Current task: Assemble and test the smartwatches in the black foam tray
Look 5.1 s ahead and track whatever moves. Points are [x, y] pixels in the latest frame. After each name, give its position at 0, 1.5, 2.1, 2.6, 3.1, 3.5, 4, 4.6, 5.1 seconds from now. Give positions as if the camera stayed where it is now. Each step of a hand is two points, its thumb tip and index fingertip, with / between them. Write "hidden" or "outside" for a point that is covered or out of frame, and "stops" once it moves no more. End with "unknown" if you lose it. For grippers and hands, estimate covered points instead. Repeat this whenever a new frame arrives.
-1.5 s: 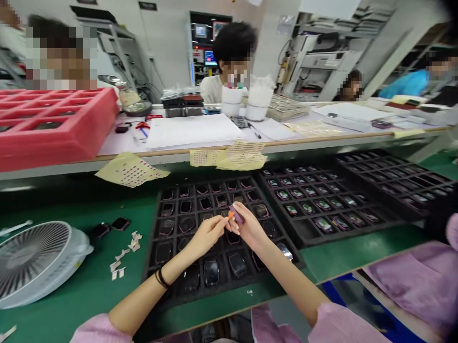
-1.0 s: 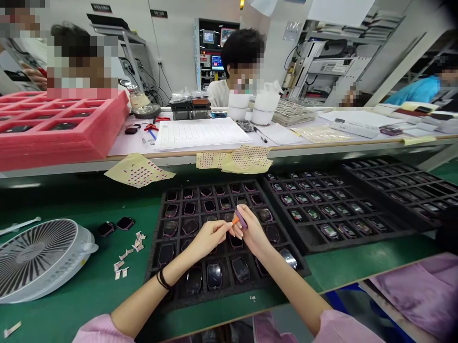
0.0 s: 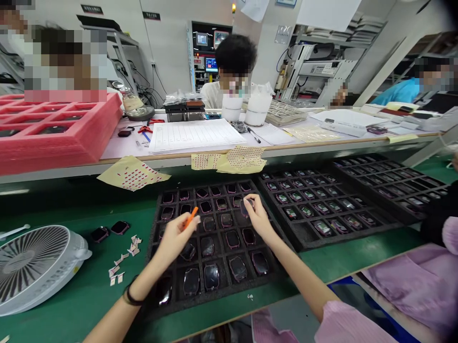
orange stick tool: [191, 217] [179, 224] [224, 219] [224, 220] [222, 221] [209, 219] [136, 242] [192, 229] [207, 225]
purple smartwatch body: [245, 208] hidden hidden hidden hidden [242, 218] stops
left hand: [200, 219]/[191, 231] [177, 228]/[178, 231] [222, 222]/[221, 235] [222, 223]/[222, 237] [222, 224]/[220, 240] [217, 220]/[212, 231] [138, 243]/[136, 252] [191, 230]/[192, 237] [207, 225]/[207, 238]
right hand: [244, 202]/[244, 202] [218, 221]/[221, 217] [225, 205]/[225, 210] [226, 205]/[227, 211] [222, 208]/[224, 212] [215, 215]/[215, 212] [221, 219]/[220, 217] [200, 229]/[206, 221] [207, 212]/[208, 216]

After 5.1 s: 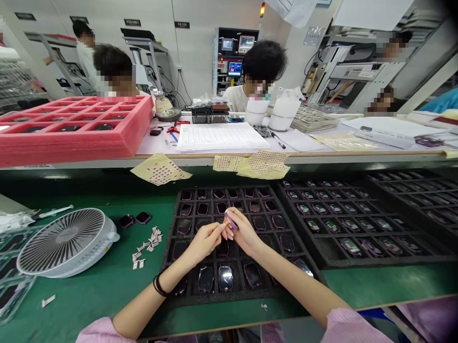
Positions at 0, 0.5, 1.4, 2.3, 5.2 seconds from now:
orange stick tool: [226, 224] [224, 219] [149, 237] [199, 227] [146, 233]
purple smartwatch body: [232, 223] [231, 220] [221, 223] hidden hidden
left hand: [226, 224]/[225, 238] [223, 219]/[222, 235] [159, 235]/[151, 243] [199, 228]/[199, 240] [153, 235]/[150, 243]
right hand: [227, 211]/[228, 216] [228, 211]/[229, 215] [216, 223]/[215, 222] [199, 214]/[201, 218] [202, 224]/[202, 222]

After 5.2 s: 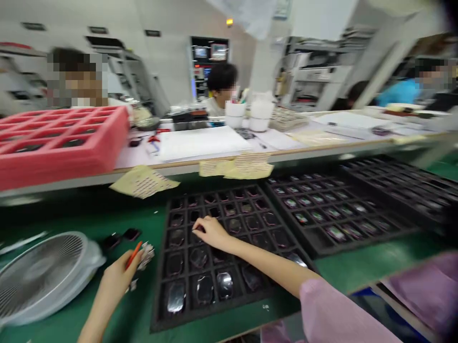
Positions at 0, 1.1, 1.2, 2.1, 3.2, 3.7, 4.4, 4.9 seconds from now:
orange stick tool: [134, 254] [179, 240] [179, 240] [169, 242] [184, 225] [172, 236] stops
stack of purple smartwatch bodies: hidden hidden hidden hidden hidden [172, 268] [202, 257] [222, 257]
left hand: [142, 255]/[139, 264] [176, 241]/[180, 253] [177, 241]/[180, 253] [170, 239]/[174, 253] [183, 227]/[186, 220] [175, 278]/[180, 261] [203, 267]/[204, 252] [218, 264]/[227, 255]
right hand: [194, 234]/[194, 232] [173, 228]/[177, 232] [173, 227]/[179, 233] [172, 232]/[173, 236] [203, 250]/[195, 238] [279, 288]/[266, 276] [309, 298]/[297, 289] [319, 295]/[306, 284]

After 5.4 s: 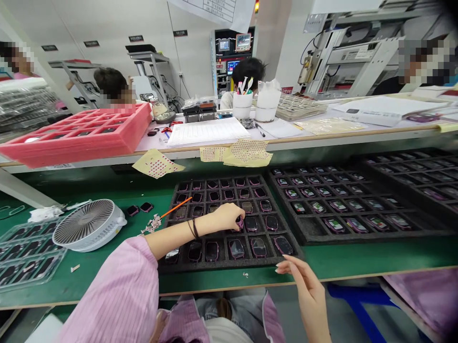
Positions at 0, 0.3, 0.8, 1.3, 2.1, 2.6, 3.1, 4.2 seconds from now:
stack of purple smartwatch bodies: [239, 222] [240, 225] [218, 229] [191, 233] [196, 230] [200, 228] [199, 232] [201, 236]
small pale pink strip: hidden hidden hidden hidden hidden [154, 223] [187, 235] hidden
left hand: [237, 229]/[242, 220] [235, 230]/[244, 218] [211, 231]/[223, 214] [157, 230]/[157, 229] [154, 229]/[157, 229] [152, 227]/[152, 232] [182, 240]/[190, 238] [187, 248]/[190, 245]
right hand: [292, 266]/[285, 260] [285, 261]/[278, 255] [214, 228]/[212, 216] [193, 223]/[185, 222] [200, 219]/[188, 219] [203, 218]/[192, 218] [201, 220]/[188, 222] [201, 227]/[189, 227]

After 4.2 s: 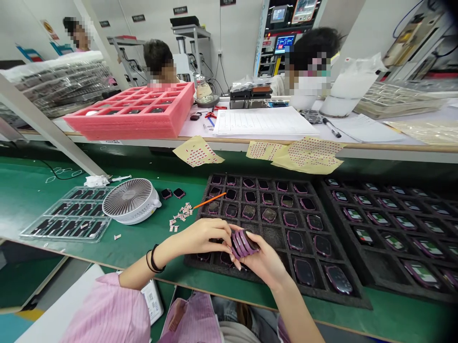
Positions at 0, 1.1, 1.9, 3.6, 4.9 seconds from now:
stack of purple smartwatch bodies: [243, 243] [241, 240] [256, 234] stops
small pale pink strip: hidden hidden [245, 221] hidden [216, 196]
left hand: [230, 254]/[231, 250] [192, 206]/[187, 208] [247, 223]/[250, 226] [242, 243]/[248, 229] [213, 203]/[217, 197]
right hand: [245, 233]/[229, 228] [245, 229]/[236, 217] [260, 233]/[267, 214] [265, 236]/[263, 212] [263, 229]/[260, 213]

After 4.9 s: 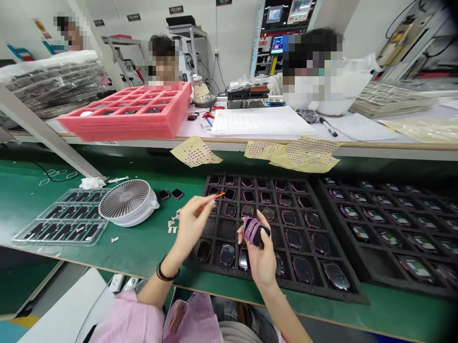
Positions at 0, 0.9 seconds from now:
left hand: [212, 204]/[216, 198] [246, 233]/[257, 224]
right hand: [262, 229]/[258, 213] [261, 232]/[268, 215]

